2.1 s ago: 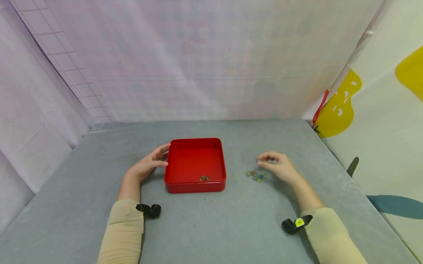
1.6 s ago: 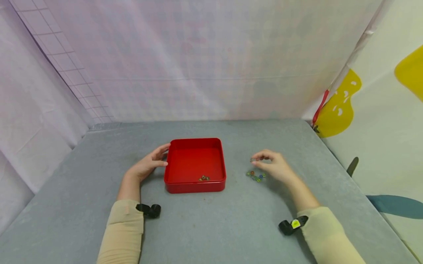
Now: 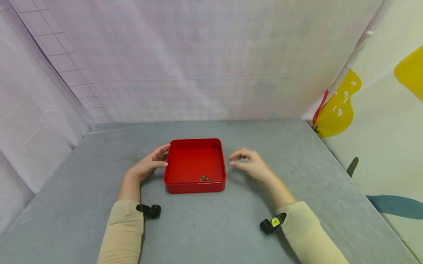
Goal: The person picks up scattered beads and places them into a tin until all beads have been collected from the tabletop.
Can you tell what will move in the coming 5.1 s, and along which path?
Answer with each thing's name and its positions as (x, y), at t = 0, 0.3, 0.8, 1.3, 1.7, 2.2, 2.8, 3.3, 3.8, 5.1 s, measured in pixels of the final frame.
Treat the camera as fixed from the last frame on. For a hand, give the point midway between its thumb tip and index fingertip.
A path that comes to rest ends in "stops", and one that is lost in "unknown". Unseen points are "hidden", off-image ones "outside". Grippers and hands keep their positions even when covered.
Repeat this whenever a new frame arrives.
brownish glass bead: (230, 161) (225, 160) (221, 162) (220, 162) (219, 162) (218, 162) (210, 177) stops
right hand: (236, 160) (232, 161) (227, 162) (226, 162) (225, 162) (225, 162) (225, 161) (227, 161) (234, 160) (256, 155)

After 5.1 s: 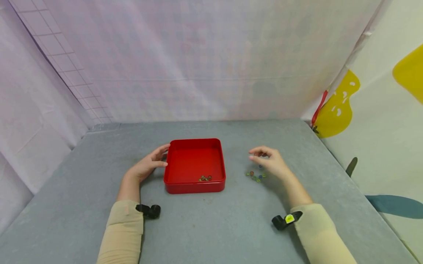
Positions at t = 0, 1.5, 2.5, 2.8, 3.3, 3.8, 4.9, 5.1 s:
right hand: (255, 155) (264, 160) (264, 165) (264, 165) (264, 165) (264, 166) (262, 160) (261, 159)

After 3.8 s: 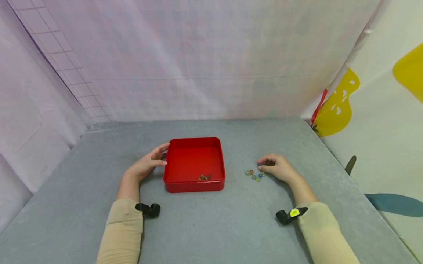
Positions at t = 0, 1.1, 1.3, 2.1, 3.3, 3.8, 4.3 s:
blue glass bead: (259, 165) (258, 160) (257, 158) (254, 154) (231, 150) (224, 152) (218, 155)
right hand: (263, 164) (261, 159) (261, 158) (257, 153) (235, 151) (228, 152) (223, 155)

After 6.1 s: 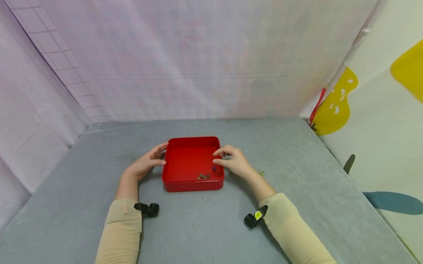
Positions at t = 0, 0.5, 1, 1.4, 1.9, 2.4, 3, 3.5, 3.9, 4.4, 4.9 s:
right hand: (219, 157) (220, 157) (223, 155) (229, 153) (237, 153) (244, 154) (254, 156) (260, 158) (262, 162) (264, 166) (266, 168)

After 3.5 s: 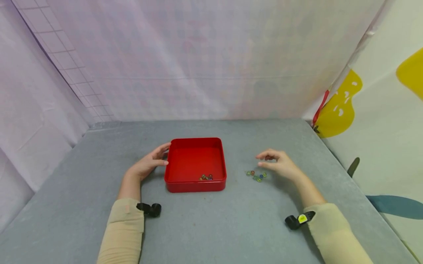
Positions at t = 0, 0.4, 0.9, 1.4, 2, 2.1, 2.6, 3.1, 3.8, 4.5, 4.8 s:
yellow-green glass bead: (265, 175) (265, 175) (265, 175) (265, 175) (264, 173) (264, 173) (264, 173) (263, 171) (262, 166) (261, 164) (260, 163)
right hand: (263, 160) (265, 164) (267, 168) (268, 170) (268, 173) (268, 173) (267, 173) (268, 170) (268, 166) (265, 164) (264, 163)

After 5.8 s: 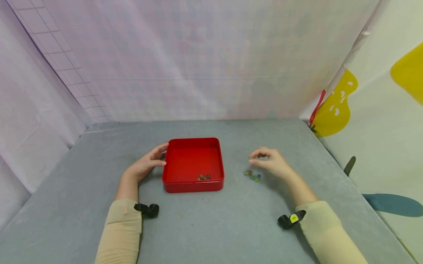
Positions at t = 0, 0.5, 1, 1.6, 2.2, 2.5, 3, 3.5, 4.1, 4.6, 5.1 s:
yellow-green glass bead: (250, 159) (240, 156) (229, 153) (220, 155) (215, 155) (214, 155) (214, 155) (206, 172) stops
right hand: (255, 159) (246, 157) (235, 154) (226, 155) (221, 155) (221, 155) (220, 155) (220, 155) (230, 152) (238, 153) (245, 156)

